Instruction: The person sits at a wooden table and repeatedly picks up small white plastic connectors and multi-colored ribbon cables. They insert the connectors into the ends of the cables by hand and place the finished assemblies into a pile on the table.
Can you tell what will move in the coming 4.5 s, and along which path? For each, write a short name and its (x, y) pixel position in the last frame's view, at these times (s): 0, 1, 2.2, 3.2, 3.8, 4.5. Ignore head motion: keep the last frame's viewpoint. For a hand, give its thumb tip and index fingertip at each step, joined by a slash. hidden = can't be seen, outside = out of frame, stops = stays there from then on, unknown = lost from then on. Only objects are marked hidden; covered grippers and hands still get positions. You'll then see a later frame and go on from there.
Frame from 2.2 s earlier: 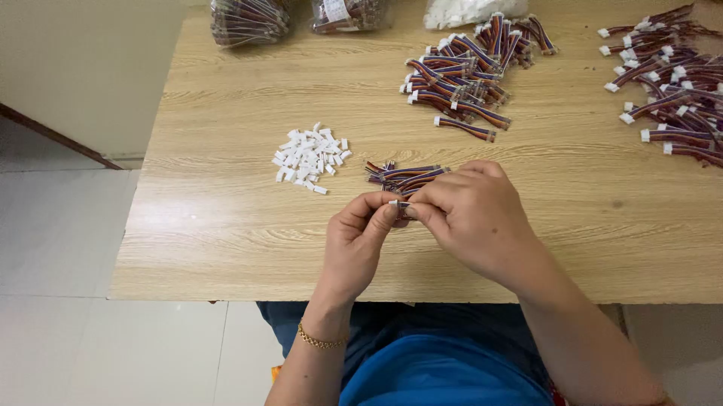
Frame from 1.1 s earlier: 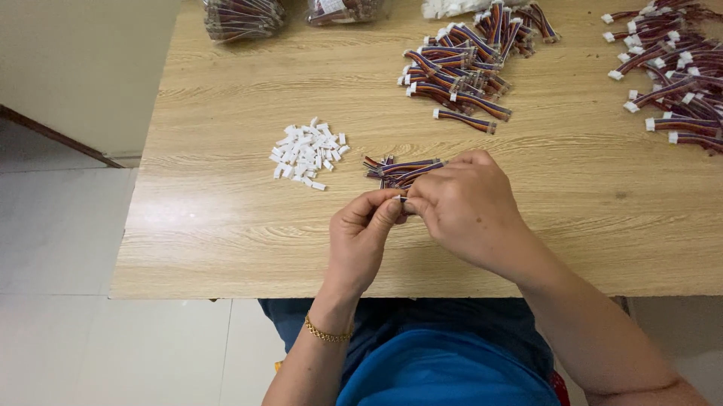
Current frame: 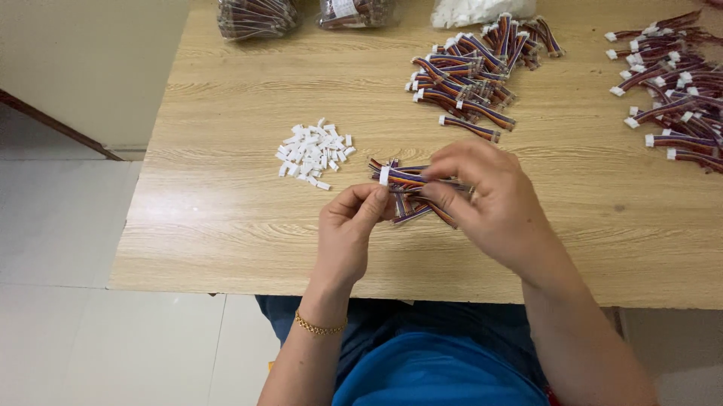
multi-colored ribbon cable: (423, 180) (423, 194) (429, 197) stops
white plastic connector: (384, 176) (394, 189) (401, 196) stops
left hand: (384, 190)/(389, 189) (387, 190)/(396, 178) (394, 197)/(401, 184) stops
right hand: (420, 185)/(419, 172) (409, 213)/(416, 216) (426, 204)/(435, 215) (430, 203)/(438, 214) (432, 201)/(441, 211) (429, 208)/(439, 214)

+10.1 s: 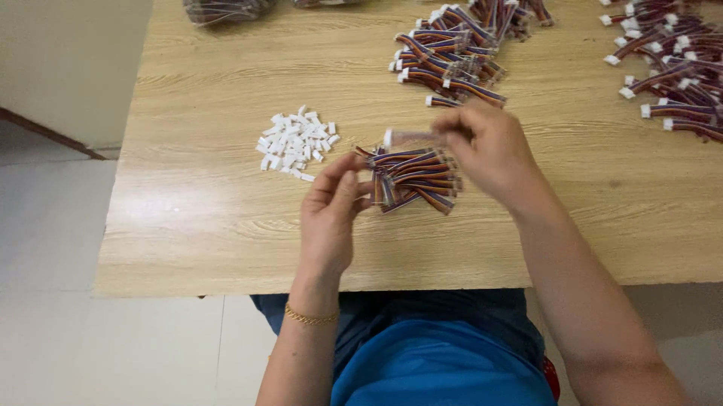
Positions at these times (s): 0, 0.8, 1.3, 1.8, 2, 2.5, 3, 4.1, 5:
multi-colored ribbon cable: (419, 138) (455, 105) stops
white plastic connector: (389, 139) (429, 98) stops
multi-colored ribbon cable: (411, 164) (411, 164) (416, 164) (421, 154) (409, 148) (407, 181) (405, 189) (394, 198) (408, 190)
left hand: (351, 174)/(354, 157) (342, 207)/(343, 194) (358, 205)/(360, 191) (345, 190)/(342, 172) (356, 181)/(353, 162) (399, 195)/(404, 185) (396, 200)/(403, 200) (384, 203)/(387, 201) (313, 179)/(310, 174)
right hand: (445, 134)/(437, 129) (433, 164)/(436, 156) (430, 166)/(432, 152) (442, 136)/(440, 126) (433, 133)/(432, 123) (413, 168)/(411, 157) (414, 176)/(410, 167) (408, 195)/(411, 195) (400, 190)/(402, 195)

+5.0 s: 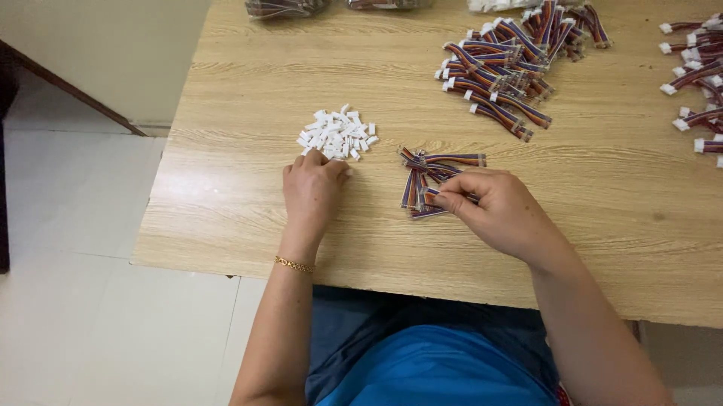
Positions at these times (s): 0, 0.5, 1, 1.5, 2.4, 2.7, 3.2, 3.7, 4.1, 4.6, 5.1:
white plastic connector: (347, 173) (402, 186) (410, 198) (419, 200) (420, 201) stops
left hand: (346, 177)/(344, 171) (401, 198)/(396, 186) (409, 202)/(411, 185) (409, 203)/(419, 183) (410, 203)/(420, 183) (411, 204)/(420, 183) stops
right hand: (438, 197)/(439, 202) (431, 200)/(430, 206) (439, 204)/(439, 212) (442, 205)/(445, 214) (440, 209)/(447, 220) (441, 208)/(448, 219) stops

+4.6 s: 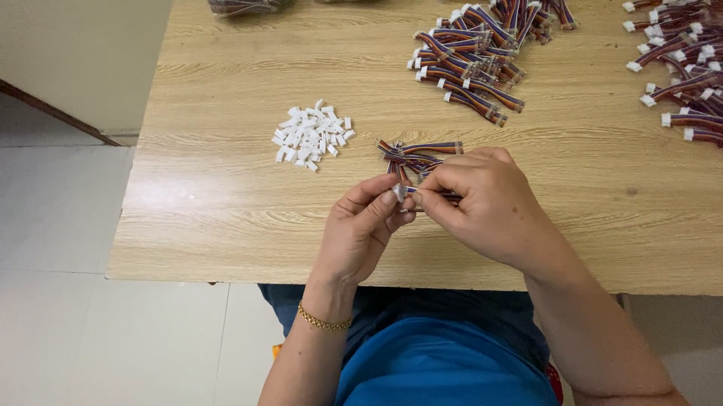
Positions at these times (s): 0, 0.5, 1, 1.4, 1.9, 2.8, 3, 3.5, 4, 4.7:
multi-colored ribbon cable: (428, 193) (429, 194) (428, 195) (424, 194) (423, 194) (410, 195) (410, 196) (410, 197) (409, 197) (422, 182)
white plastic connector: (399, 192) (401, 194) (401, 194) (404, 192) (398, 190) (392, 190) (394, 195) (393, 196) (397, 197) (381, 176)
right hand: (419, 194)/(429, 204) (421, 194)/(428, 203) (416, 195)/(427, 206) (417, 193)/(426, 204) (411, 198)/(422, 206) (403, 199)/(421, 205) (406, 195)/(424, 203) (407, 197)/(421, 207) (404, 195)/(416, 204) (428, 189)/(436, 198)

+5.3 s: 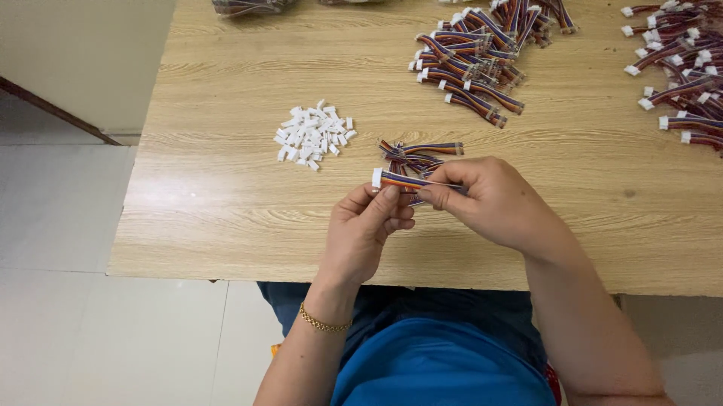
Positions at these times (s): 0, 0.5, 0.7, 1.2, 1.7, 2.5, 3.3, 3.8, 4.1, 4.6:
white plastic connector: (377, 178) (383, 175) (382, 175) (392, 181) (401, 187) (391, 192) (397, 192) stops
left hand: (391, 189)/(396, 193) (382, 192)/(392, 195) (385, 191)/(393, 193) (398, 205)/(402, 195) (381, 191)/(387, 186) (385, 197)/(392, 184) (394, 196)/(397, 185) (393, 197)/(396, 185) (394, 198)/(397, 187) (398, 202)/(398, 188)
right hand: (423, 194)/(429, 201) (431, 188)/(436, 195) (431, 181)/(429, 171) (409, 194)/(420, 199) (412, 199)/(421, 204) (412, 202)/(423, 213) stops

